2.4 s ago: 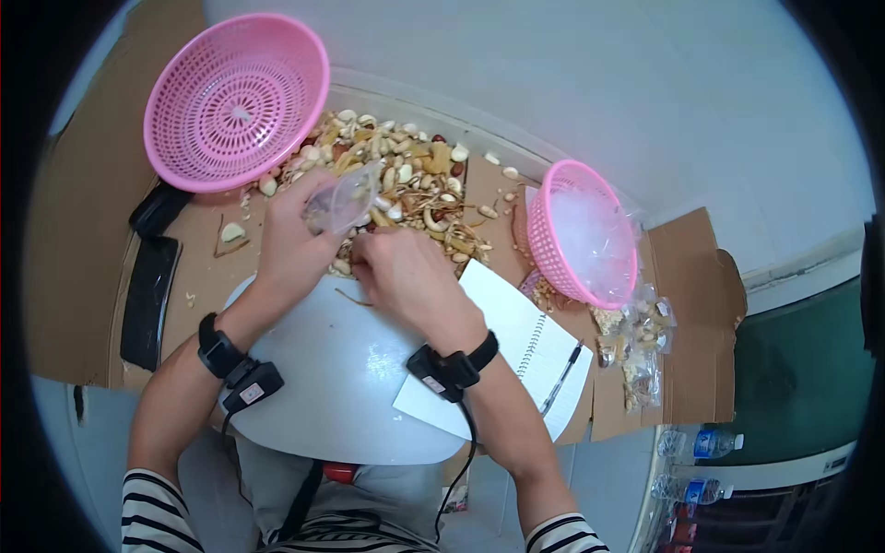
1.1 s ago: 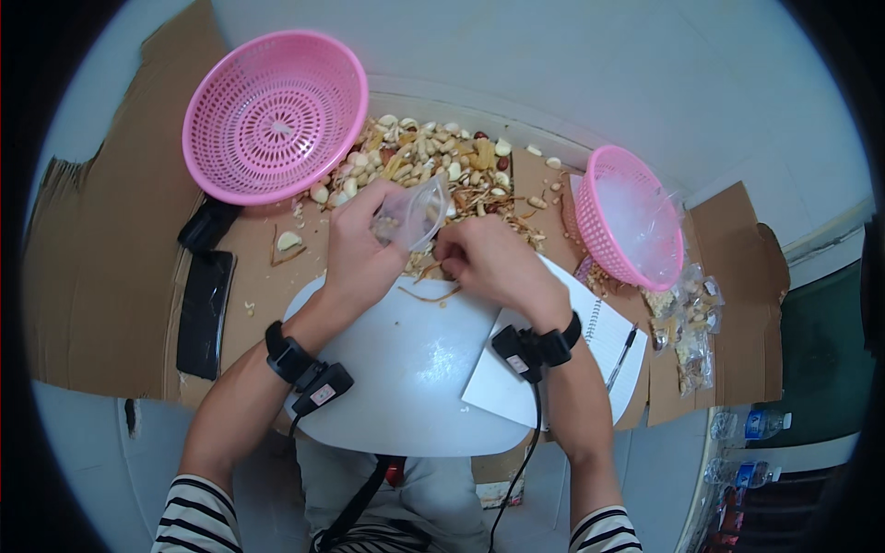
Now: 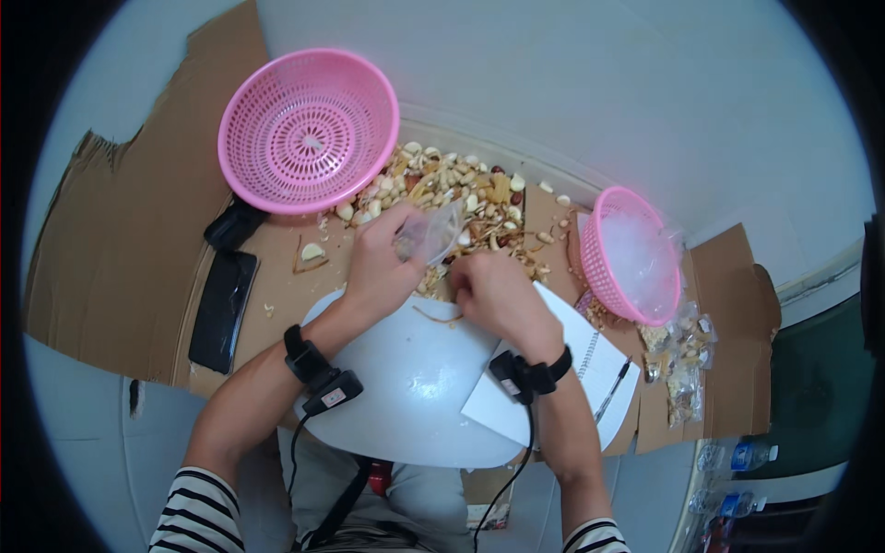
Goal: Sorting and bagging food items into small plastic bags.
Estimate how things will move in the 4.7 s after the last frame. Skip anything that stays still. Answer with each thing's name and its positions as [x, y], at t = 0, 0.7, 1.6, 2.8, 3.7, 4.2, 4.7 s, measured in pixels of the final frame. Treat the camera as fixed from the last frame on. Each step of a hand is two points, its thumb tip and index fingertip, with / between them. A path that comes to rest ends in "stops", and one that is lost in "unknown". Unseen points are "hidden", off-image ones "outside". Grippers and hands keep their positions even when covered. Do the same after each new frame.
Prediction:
small clear plastic bag: [430, 232] [407, 243] [475, 287] [424, 285] [426, 283] [421, 274] [421, 277]
left hand: [440, 233]/[427, 224] [423, 240]/[414, 238] [480, 300]/[484, 280] [438, 296]/[430, 273] [436, 293]/[429, 273] [438, 289]/[431, 264] [441, 289]/[437, 265]
right hand: [471, 291]/[462, 288] [453, 281]/[451, 282] [491, 285]/[490, 273] [447, 286]/[443, 270] [444, 288]/[442, 275] [446, 282]/[438, 255] [445, 284]/[444, 250]

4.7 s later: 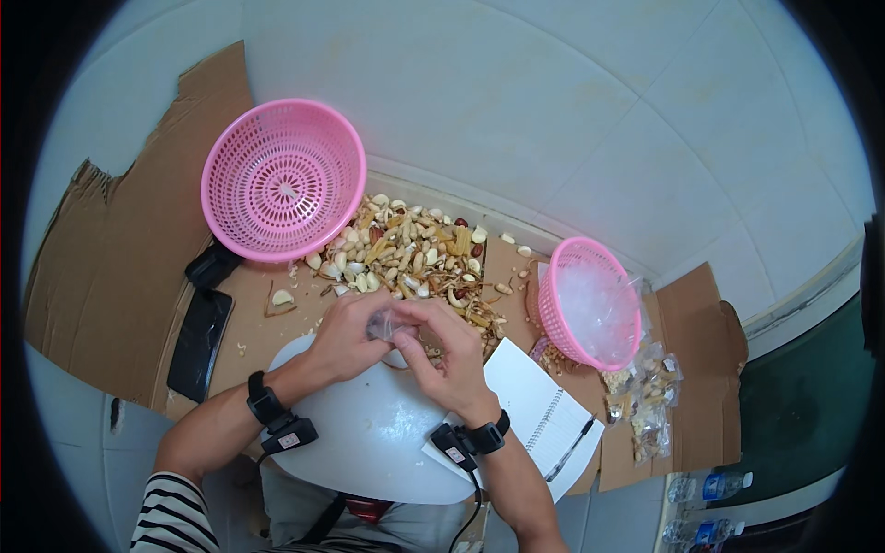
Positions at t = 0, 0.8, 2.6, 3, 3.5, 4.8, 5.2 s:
right hand: [401, 335]/[399, 304] [422, 343]/[430, 341] [434, 343]/[436, 341] unknown

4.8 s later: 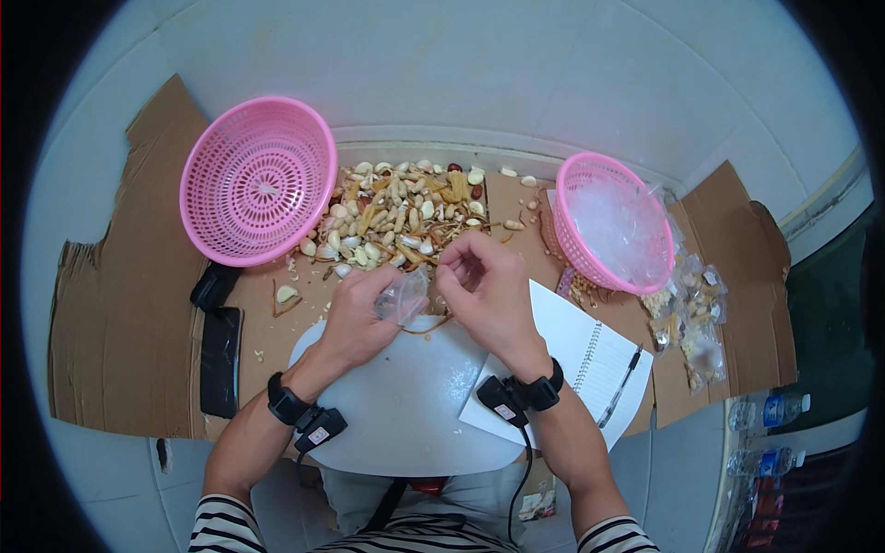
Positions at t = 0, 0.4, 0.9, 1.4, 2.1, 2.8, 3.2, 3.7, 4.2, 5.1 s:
right hand: [446, 273]/[448, 266] [415, 302]/[416, 290] [418, 300]/[418, 291] [457, 289]/[471, 289] [448, 305]/[450, 301] [448, 304]/[449, 300] [449, 305]/[450, 301] [447, 306]/[450, 301] stops

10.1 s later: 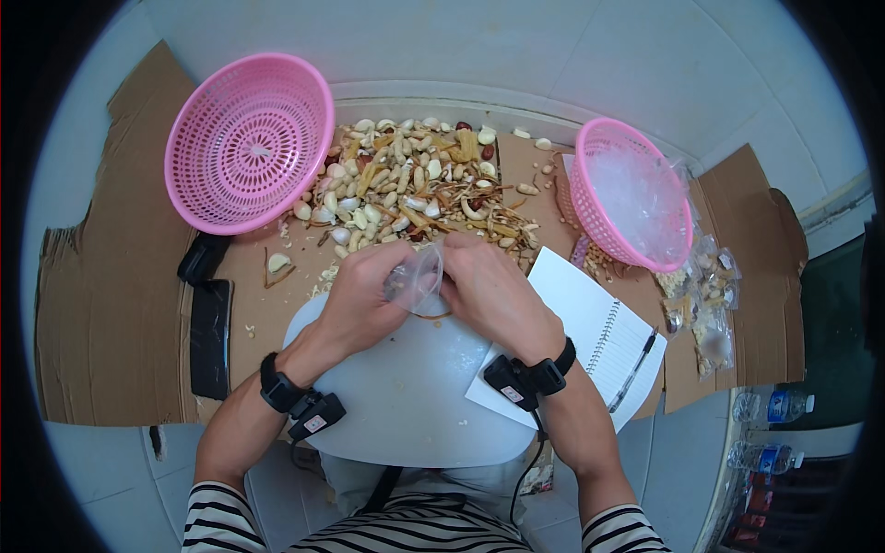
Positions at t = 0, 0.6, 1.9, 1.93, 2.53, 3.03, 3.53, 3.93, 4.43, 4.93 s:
right hand: [444, 281]/[440, 270] [447, 278]/[450, 272] [439, 282]/[431, 272] [439, 282]/[432, 272] [447, 280]/[442, 271] [454, 280]/[452, 272] [455, 280]/[451, 271] [452, 283]/[447, 269] [450, 279]/[445, 264] [441, 252]/[445, 237]

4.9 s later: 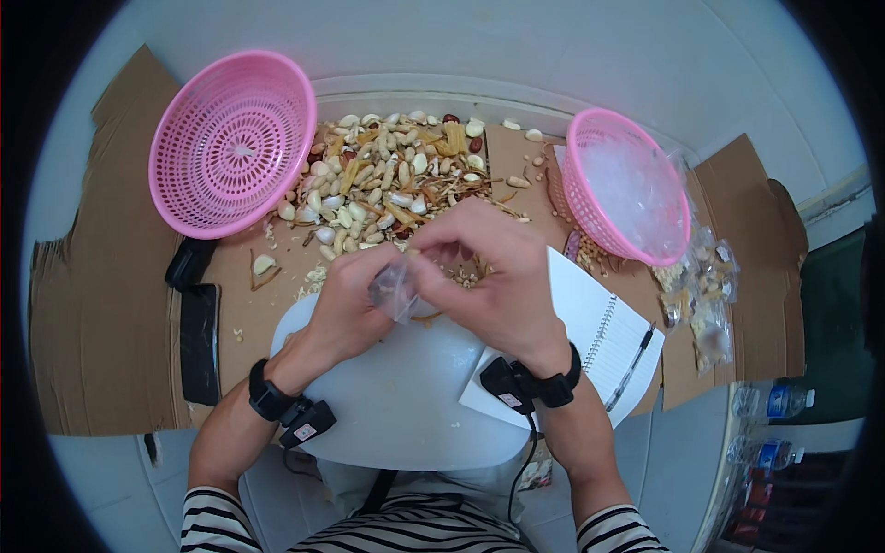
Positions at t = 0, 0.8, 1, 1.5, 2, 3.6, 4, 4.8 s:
right hand: [427, 251]/[430, 236] [408, 277]/[406, 262] [405, 281]/[402, 267] [414, 272]/[415, 258] [412, 278]/[412, 264] [403, 273]/[400, 261] [424, 254]/[433, 241] [414, 266]/[418, 253]

